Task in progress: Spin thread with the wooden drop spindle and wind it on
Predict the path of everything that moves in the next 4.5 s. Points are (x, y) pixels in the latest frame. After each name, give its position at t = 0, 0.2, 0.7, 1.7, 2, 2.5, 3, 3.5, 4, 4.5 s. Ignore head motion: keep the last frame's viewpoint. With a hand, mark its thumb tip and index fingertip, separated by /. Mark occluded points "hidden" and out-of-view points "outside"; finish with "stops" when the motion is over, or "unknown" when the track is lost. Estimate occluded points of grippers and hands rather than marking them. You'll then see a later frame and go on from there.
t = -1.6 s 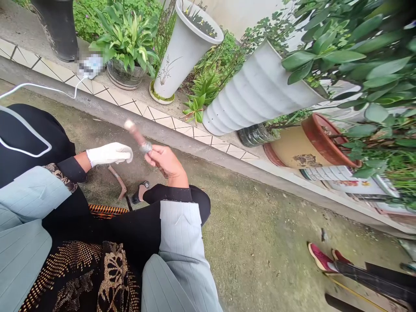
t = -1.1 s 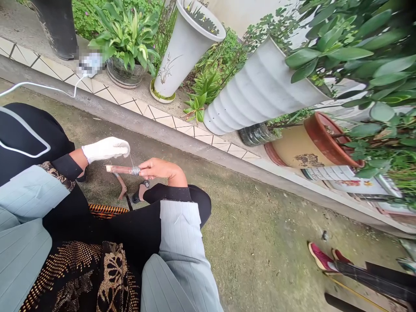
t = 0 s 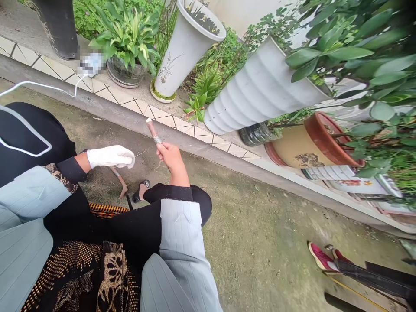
straight wooden stick wound with gray thread: (160, 146) (150, 167) (157, 150) (152, 149) (150, 171) (158, 150) (154, 152) (149, 169) (158, 152) (152, 146)
left hand: (133, 163)/(130, 168) (133, 161)/(129, 166) (133, 161)/(128, 167) (135, 164)/(131, 169) (132, 159)/(128, 162) (134, 165)/(129, 170) (132, 153)/(130, 159) (130, 156)/(127, 160) (134, 164)/(131, 169) (134, 156)/(131, 161)
right hand: (156, 144)/(156, 150) (146, 169)/(150, 172) (153, 151)/(155, 156) (149, 148)/(149, 157) (144, 171)/(150, 174) (154, 150)/(156, 156) (151, 152)/(150, 157) (146, 170)/(151, 174) (153, 152)/(155, 157) (150, 146)/(151, 152)

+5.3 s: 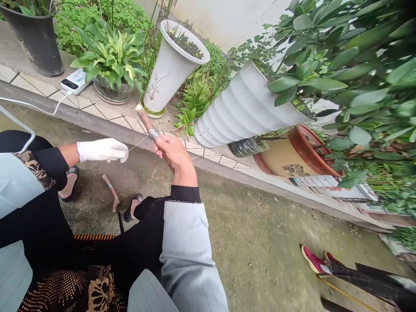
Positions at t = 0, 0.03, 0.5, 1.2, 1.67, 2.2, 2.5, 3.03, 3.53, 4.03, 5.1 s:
straight wooden stick wound with gray thread: (157, 140) (156, 141) (143, 174) (146, 167) (165, 145) (137, 180) (149, 156) (134, 183) (148, 156) (146, 165) (156, 150)
left hand: (127, 157)/(123, 163) (127, 158)/(123, 164) (121, 159)/(117, 163) (125, 168)/(120, 171) (129, 167)/(125, 173) (127, 153)/(125, 156) (130, 164)/(125, 169) (127, 151)/(124, 154) (128, 171)/(125, 177) (130, 160)/(126, 165) (130, 167)/(126, 173)
right hand: (154, 137)/(156, 146) (153, 137)/(156, 147) (140, 176)/(145, 179) (142, 169)/(147, 173) (159, 144)/(156, 150) (135, 185)/(138, 186) (147, 156)/(148, 161) (133, 188)/(136, 190) (145, 156)/(149, 162) (141, 167)/(142, 170) (150, 149)/(150, 156)

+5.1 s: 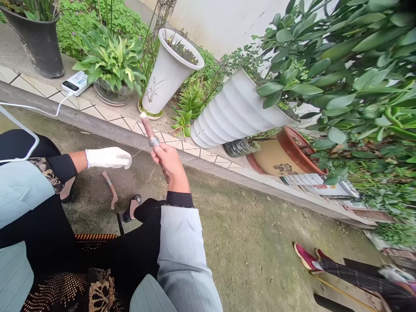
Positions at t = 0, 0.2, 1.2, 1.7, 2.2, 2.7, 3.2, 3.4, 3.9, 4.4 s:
straight wooden stick wound with gray thread: (156, 148) (152, 156) (149, 160) (154, 154) (142, 176) (167, 148) (136, 182) (147, 164) (140, 178) (166, 146)
right hand: (150, 148)/(150, 154) (148, 158)/(150, 162) (145, 162)/(148, 166) (148, 155)/(148, 159) (139, 177)/(143, 179) (161, 145)/(157, 149) (136, 186)/(139, 188) (143, 166)/(142, 169) (137, 179)/(142, 181) (161, 144)/(157, 148)

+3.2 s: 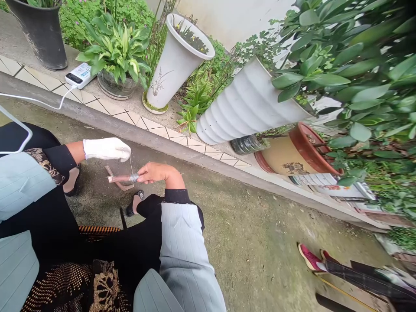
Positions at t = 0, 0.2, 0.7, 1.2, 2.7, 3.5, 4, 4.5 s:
straight wooden stick wound with gray thread: (139, 178) (151, 159) (143, 173) (171, 141) (148, 161) (144, 169) (151, 162) (171, 146)
right hand: (139, 182)/(142, 183) (147, 161)/(146, 164) (141, 174)/(145, 177) (166, 139)/(162, 143) (146, 162)/(147, 165) (141, 173)/(141, 174) (148, 164)/(151, 167) (166, 139)/(164, 145)

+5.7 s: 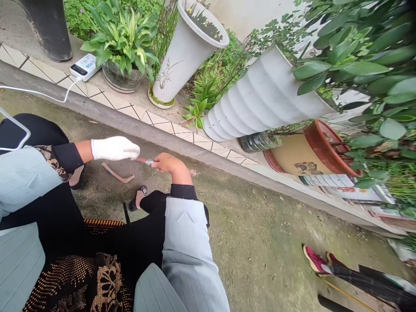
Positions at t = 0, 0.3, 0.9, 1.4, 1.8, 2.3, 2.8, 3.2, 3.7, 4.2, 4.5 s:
straight wooden stick wound with gray thread: (155, 164) (154, 161) (156, 158) (144, 172) (158, 147) (166, 140) (141, 175) (163, 147) (173, 145) (149, 170) (179, 137)
curved wooden drop spindle: (117, 176) (117, 176) (117, 176) (118, 177) (119, 176) (122, 170) (122, 168) (125, 172) (124, 171) (127, 172) (130, 167)
left hand: (136, 155)/(131, 157) (136, 147)/(131, 152) (136, 163)/(131, 167) (132, 139)/(130, 144) (141, 161)/(135, 166) (138, 152)/(132, 159) (135, 159)/(126, 163) (141, 164)/(133, 168) (142, 151)/(138, 159) (142, 148)/(134, 153) (144, 154)/(138, 162)
right hand: (152, 167)/(156, 170) (149, 164)/(148, 165) (152, 159)/(155, 161) (144, 179)/(144, 181) (153, 147)/(154, 152) (164, 137)/(162, 145) (144, 181)/(145, 182) (159, 147)/(159, 151) (169, 143)/(167, 148) (147, 176)/(150, 178) (176, 134)/(172, 139)

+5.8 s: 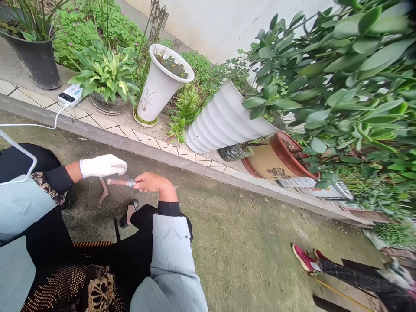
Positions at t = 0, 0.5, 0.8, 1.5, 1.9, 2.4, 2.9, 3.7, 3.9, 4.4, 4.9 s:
straight wooden stick wound with gray thread: (136, 184) (146, 168) (138, 180) (136, 180) (146, 166) (157, 162) (142, 178) (139, 179) (129, 194) (129, 192) (138, 183)
curved wooden drop spindle: (105, 191) (104, 189) (104, 189) (105, 190) (110, 192) (108, 191) (104, 190) (102, 194) (102, 199) (97, 207) (92, 215)
left hand: (124, 173)/(118, 176) (128, 174)/(121, 179) (126, 171)/(121, 174) (126, 175)/(121, 177) (128, 181)/(123, 185) (128, 172)/(124, 176) (125, 177)/(119, 181) (123, 175)/(116, 179) (119, 179)/(112, 181) (105, 203)/(97, 205) (110, 205)/(107, 209)
right hand: (133, 188)/(137, 191) (142, 170)/(143, 174) (133, 187)/(134, 188) (132, 185)/(134, 186) (142, 166)/(144, 171) (152, 160)/(152, 165) (138, 181)/(142, 184) (135, 182)/(139, 185) (128, 196)/(133, 198) (123, 195)/(127, 199) (132, 183)/(132, 187)

